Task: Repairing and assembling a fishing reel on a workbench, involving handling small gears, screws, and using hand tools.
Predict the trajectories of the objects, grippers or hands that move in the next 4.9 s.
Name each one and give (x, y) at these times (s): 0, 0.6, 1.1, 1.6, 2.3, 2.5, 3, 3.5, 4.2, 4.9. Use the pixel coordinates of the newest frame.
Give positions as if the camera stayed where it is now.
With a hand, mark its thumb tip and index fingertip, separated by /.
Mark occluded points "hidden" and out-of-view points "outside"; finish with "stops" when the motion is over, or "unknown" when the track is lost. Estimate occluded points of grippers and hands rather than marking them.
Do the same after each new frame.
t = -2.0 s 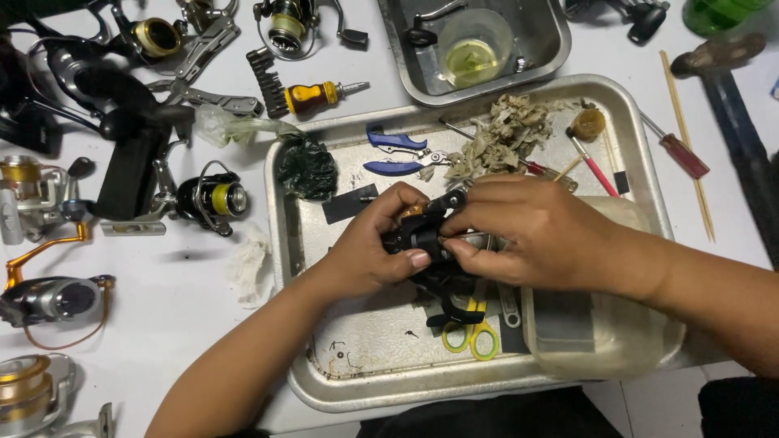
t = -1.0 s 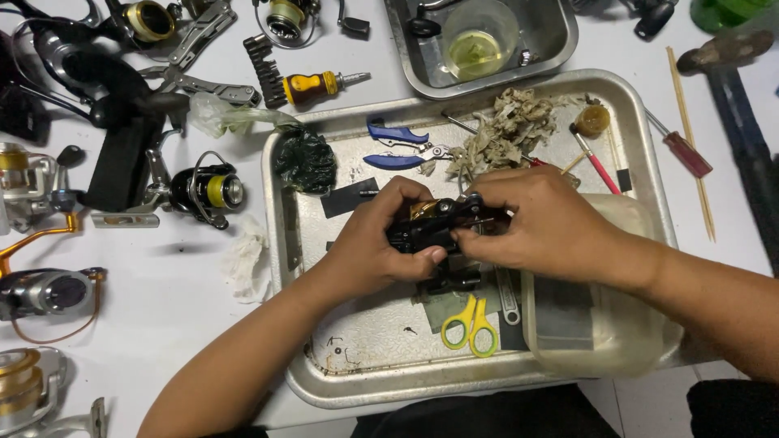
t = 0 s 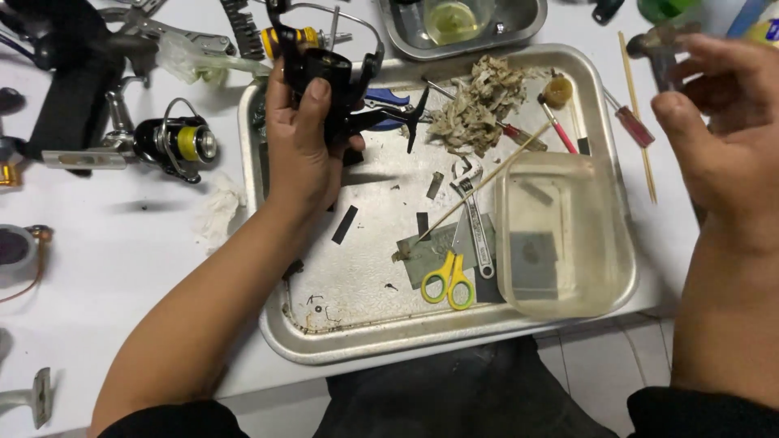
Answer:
black spinning fishing reel without spool: (331, 88) (334, 95) (334, 103) (329, 104) (337, 111) (335, 110) (323, 117) stops
left hand: (322, 85)/(303, 49) (323, 99)/(308, 55) (324, 106)/(315, 68) (321, 110)/(314, 70) (323, 113)/(316, 69) (325, 112)/(319, 68) (310, 122)/(303, 87) (306, 122)/(297, 82) stops
right hand: (659, 92)/(693, 45) (637, 118)/(662, 90) (614, 138)/(627, 105) (639, 125)/(647, 92) (631, 130)/(641, 92) (623, 133)/(634, 90) (613, 133)/(625, 95) (614, 131)/(626, 94) (614, 132)/(627, 95) (543, 103)/(539, 88)

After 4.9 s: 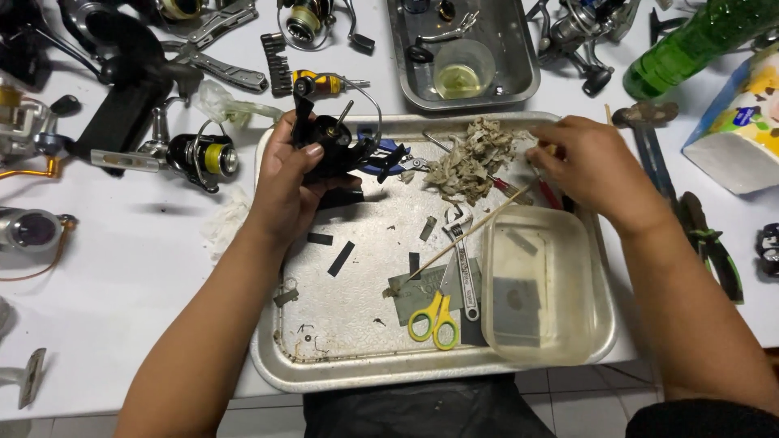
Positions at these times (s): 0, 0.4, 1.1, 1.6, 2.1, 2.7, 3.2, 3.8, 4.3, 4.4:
small red-handled paintbrush: (547, 191) (547, 191) (547, 191) (547, 191) (547, 191) (547, 191) (546, 185) (558, 172) (558, 180) (558, 180)
right hand: (530, 156)/(528, 143) (507, 147)/(507, 136) (514, 143)/(508, 134) (524, 150)/(518, 140) (553, 145)/(547, 138) (577, 165)/(579, 162) (551, 192)/(560, 194) (565, 183)/(574, 185) (596, 151)/(589, 120) (603, 150)/(592, 118)

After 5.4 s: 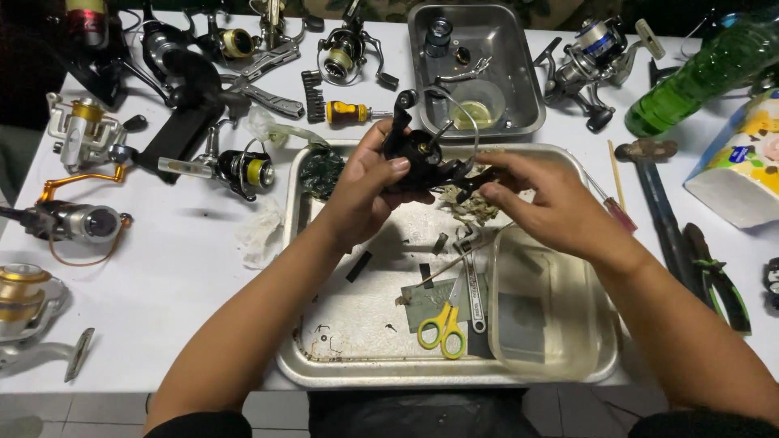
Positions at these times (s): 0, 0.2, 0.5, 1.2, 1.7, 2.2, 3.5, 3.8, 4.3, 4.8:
black spinning fishing reel without spool: (417, 158) (377, 163) (348, 173) (336, 169) (340, 168) (337, 167) (316, 146) (323, 151) (332, 153) (336, 154)
left hand: (403, 167)/(408, 135) (364, 175)/(368, 137) (336, 181)/(336, 147) (329, 172)/(326, 146) (330, 170)/(328, 143) (325, 169)/(326, 141) (305, 150)/(307, 134) (309, 154)/(307, 135) (324, 158)/(319, 129) (326, 161)/(319, 131)
right hand: (489, 182)/(481, 155) (585, 152)/(584, 121) (658, 145)/(641, 137) (647, 172)/(617, 159) (632, 172)/(604, 159) (637, 166)/(607, 158) (619, 173)/(602, 167) (616, 173)/(600, 169) stops

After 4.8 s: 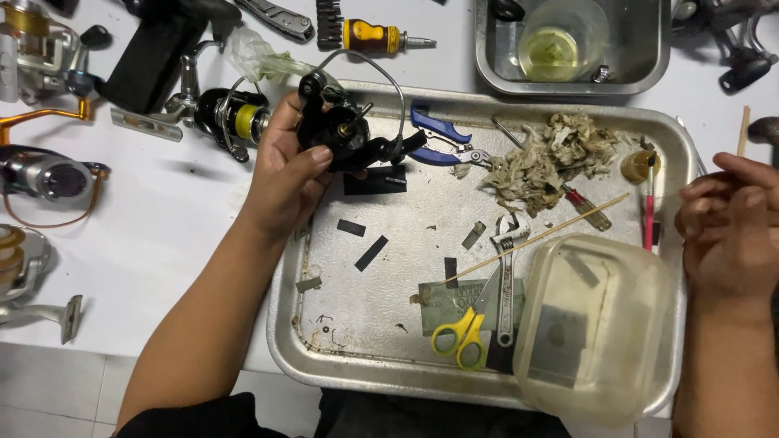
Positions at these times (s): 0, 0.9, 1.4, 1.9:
black spinning fishing reel without spool: (344, 136) (342, 140) (344, 142) (403, 230)
left hand: (329, 152)/(321, 96) (329, 148)/(327, 107) (332, 151)/(332, 102) (410, 227)/(411, 208)
right hand: (754, 190)/(724, 162) (739, 186)/(718, 162) (734, 185)/(715, 157) (734, 181)/(716, 157)

